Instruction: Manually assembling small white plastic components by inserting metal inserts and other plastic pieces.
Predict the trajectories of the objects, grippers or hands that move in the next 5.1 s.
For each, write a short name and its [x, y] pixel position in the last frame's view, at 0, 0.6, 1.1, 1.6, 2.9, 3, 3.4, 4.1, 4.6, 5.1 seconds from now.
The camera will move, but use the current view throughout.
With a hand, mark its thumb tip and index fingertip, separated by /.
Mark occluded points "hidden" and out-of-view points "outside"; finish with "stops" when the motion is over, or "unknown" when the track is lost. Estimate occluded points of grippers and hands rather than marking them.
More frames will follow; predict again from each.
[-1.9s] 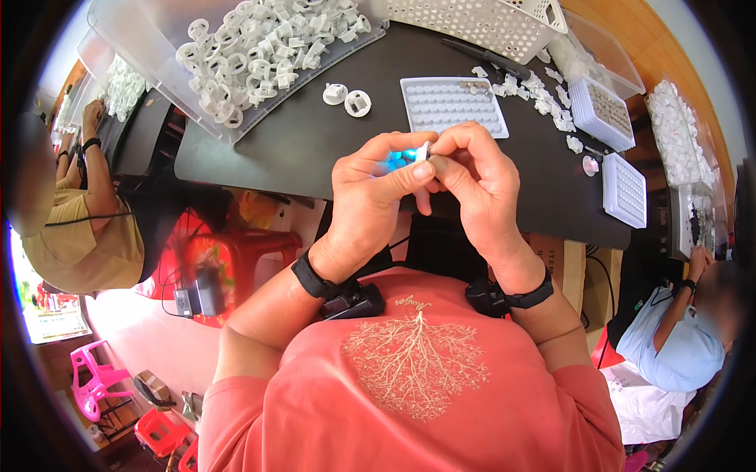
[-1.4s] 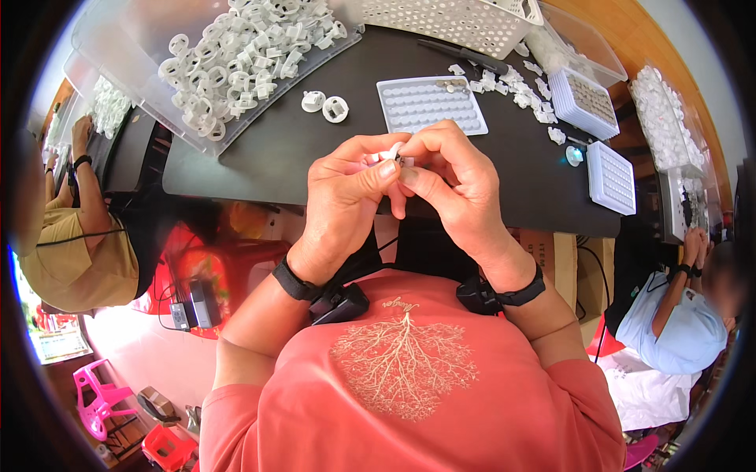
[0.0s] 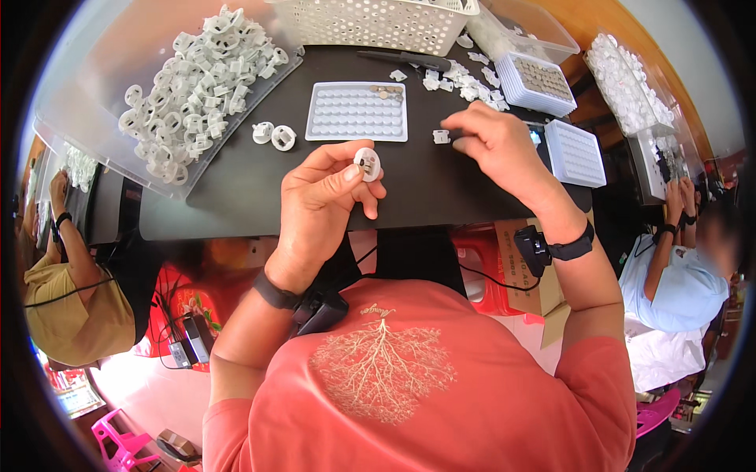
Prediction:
round white plastic housing: [367, 164] [362, 163] [353, 157] [342, 136] [353, 161] [352, 162] [354, 164] [359, 168] [361, 169] outside
small white plastic cover: [442, 137] [441, 137] [390, 169] [321, 216] [352, 161] [351, 161] [354, 164] [360, 166] [363, 168] hidden
left hand: [354, 165]/[369, 145] [351, 165]/[364, 147] [335, 156]/[358, 138] [319, 135]/[346, 124] [331, 157]/[358, 136] [331, 158]/[359, 137] [332, 157]/[355, 141] [340, 162]/[359, 152] [340, 162]/[356, 154] [280, 151]/[278, 141]
right hand: [460, 141]/[451, 129] [440, 145]/[446, 139] [428, 148]/[426, 142] [322, 212]/[325, 198] [359, 158]/[362, 161] [360, 156]/[362, 159] [367, 158]/[370, 159] [366, 162]/[373, 161] [360, 167]/[364, 158] outside

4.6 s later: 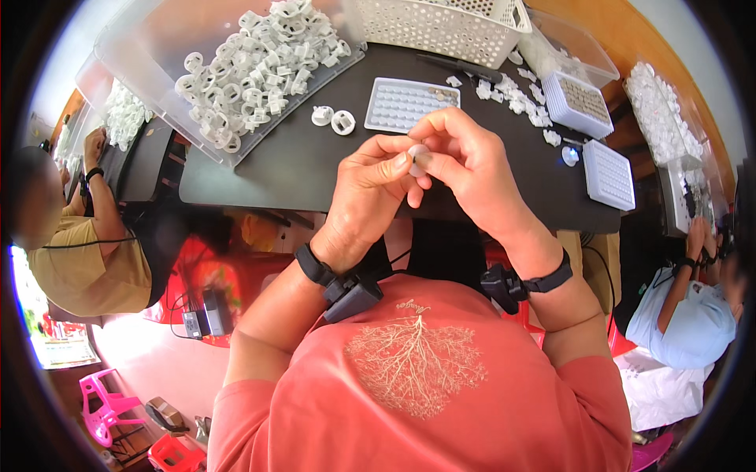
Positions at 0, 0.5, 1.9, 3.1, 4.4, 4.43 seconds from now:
round white plastic housing: [418, 159] outside hidden hidden hidden hidden
round white plastic housing: [343, 123] [343, 123] [435, 167] [407, 154] stops
pale blue dimpled battery tray: [412, 107] [412, 107] [412, 107] [411, 117] [412, 127] [412, 127]
left hand: [399, 150]/[413, 145] [339, 134]/[337, 124] [420, 160]/[432, 154] [386, 145]/[406, 142] [396, 152]/[411, 143] [394, 151]/[409, 143]
right hand: [418, 156]/[423, 148] outside [444, 156]/[451, 167] [456, 150]/[451, 140] [430, 171]/[440, 144] [435, 168]/[446, 142]

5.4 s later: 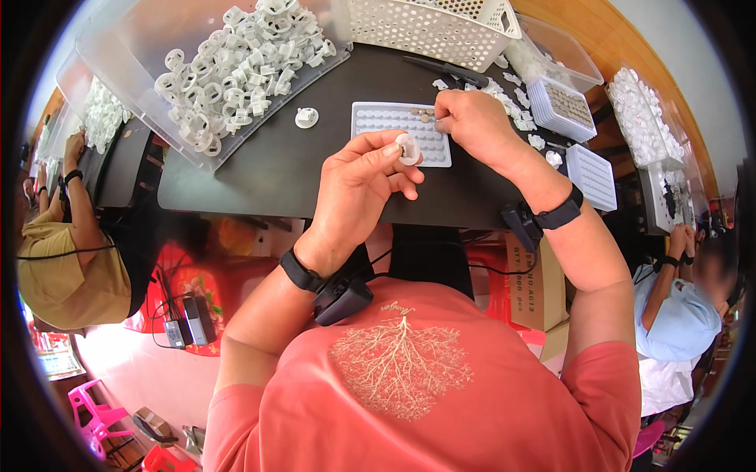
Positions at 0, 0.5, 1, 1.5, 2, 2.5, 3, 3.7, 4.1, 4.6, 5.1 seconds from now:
round white plastic housing: [406, 149] [394, 137] [385, 126] [382, 131] [385, 151] [382, 151] [382, 146] [387, 149] stops
small metal button cell: hidden [418, 173] [361, 205] [360, 208] [403, 156] [387, 152] [385, 148] hidden hidden hidden hidden
left hand: [389, 143]/[404, 137] [372, 134]/[390, 125] [361, 122]/[388, 124] [362, 125]/[382, 121] [366, 148]/[384, 136] [370, 145]/[386, 136] [368, 144]/[384, 134] [374, 143]/[386, 135] stops
right hand: [441, 123]/[445, 120] [427, 175]/[428, 180] [370, 209]/[371, 201] [365, 213]/[372, 203] [408, 164]/[413, 156] [400, 159]/[401, 154] [398, 150]/[399, 144] [406, 150]/[401, 148] [407, 144]/[404, 144] [406, 150]/[405, 152] [406, 165]/[408, 157]

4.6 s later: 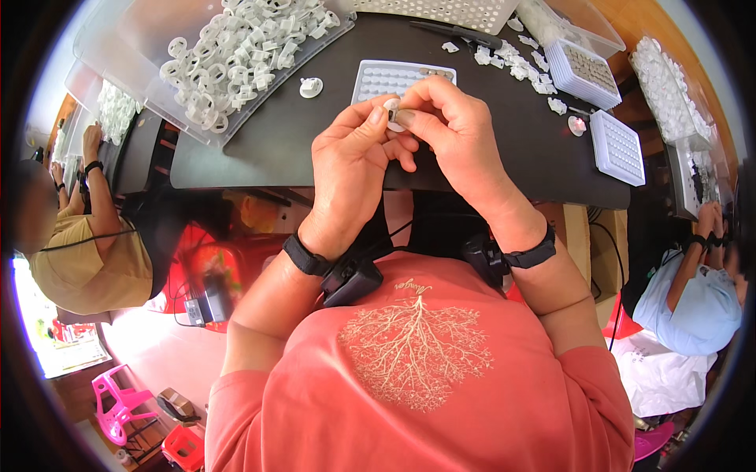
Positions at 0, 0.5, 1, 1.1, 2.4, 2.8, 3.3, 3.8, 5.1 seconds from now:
round white plastic housing: [395, 114] [396, 115] [391, 91] [390, 89] [362, 98] [351, 90] [362, 91] [358, 80] [376, 116]
small metal button cell: hidden hidden hidden hidden hidden [398, 95] [375, 126] [348, 168] [377, 120]
left hand: [377, 108]/[397, 101] [375, 107]/[394, 101] [401, 90]/[399, 82] [399, 87]/[395, 74] [350, 96]/[357, 88] [335, 86]/[348, 77] [347, 88]/[358, 81] [331, 78]/[356, 73] [360, 112]/[380, 105]
right hand: [412, 111]/[411, 113] [413, 127]/[414, 118] [439, 119]/[442, 113] [439, 121]/[443, 117] [402, 89]/[399, 89] [412, 87]/[401, 84] [410, 93]/[405, 90] [357, 168]/[353, 161] [391, 119]/[390, 115]

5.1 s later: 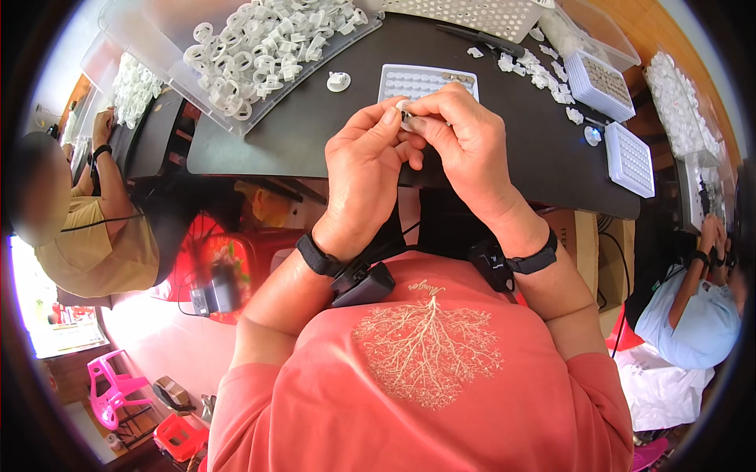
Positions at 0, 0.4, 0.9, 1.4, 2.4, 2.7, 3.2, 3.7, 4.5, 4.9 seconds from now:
round white plastic housing: [405, 114] [409, 115] [413, 116] [413, 120] [425, 127] [413, 130] [417, 127] stops
small metal button cell: hidden hidden hidden hidden hidden hidden hidden hidden [436, 109] [418, 122]
left hand: [390, 109]/[408, 104] [390, 108]/[410, 103] [396, 109]/[411, 104] [399, 112]/[413, 107] [404, 119]/[420, 115] [401, 118]/[417, 115] [398, 115]/[419, 113] [400, 115]/[422, 114] [404, 114]/[424, 112] [398, 113]/[418, 110]
right hand: [419, 118]/[419, 114] [423, 118]/[424, 115] [434, 118]/[428, 116] [426, 120]/[424, 117] [464, 145]/[458, 128] [446, 414]/[423, 383] [491, 67]/[482, 59] [467, 80]/[463, 80] [449, 107]/[450, 104] [431, 122]/[438, 126]

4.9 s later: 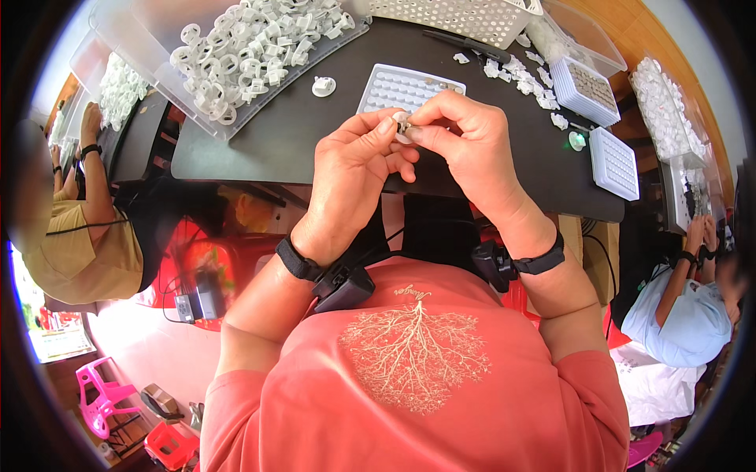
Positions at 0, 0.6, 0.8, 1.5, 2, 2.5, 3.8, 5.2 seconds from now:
round white plastic housing: [403, 127] [398, 127] [393, 129] [395, 126] [397, 126] [406, 123] [413, 136] [450, 121]
left hand: [383, 118]/[403, 115] [379, 118]/[397, 118] [375, 118]/[393, 121] [375, 118]/[392, 117] [376, 121]/[397, 109] [404, 136]/[411, 110] [424, 148]/[420, 121] [446, 119]/[450, 106]
right hand: [417, 128]/[423, 131] [405, 125]/[411, 124] [406, 127]/[409, 127] [404, 122]/[404, 123] [402, 122]/[413, 123] [424, 129]/[424, 128] [424, 136]/[433, 137] [470, 83]/[466, 62]

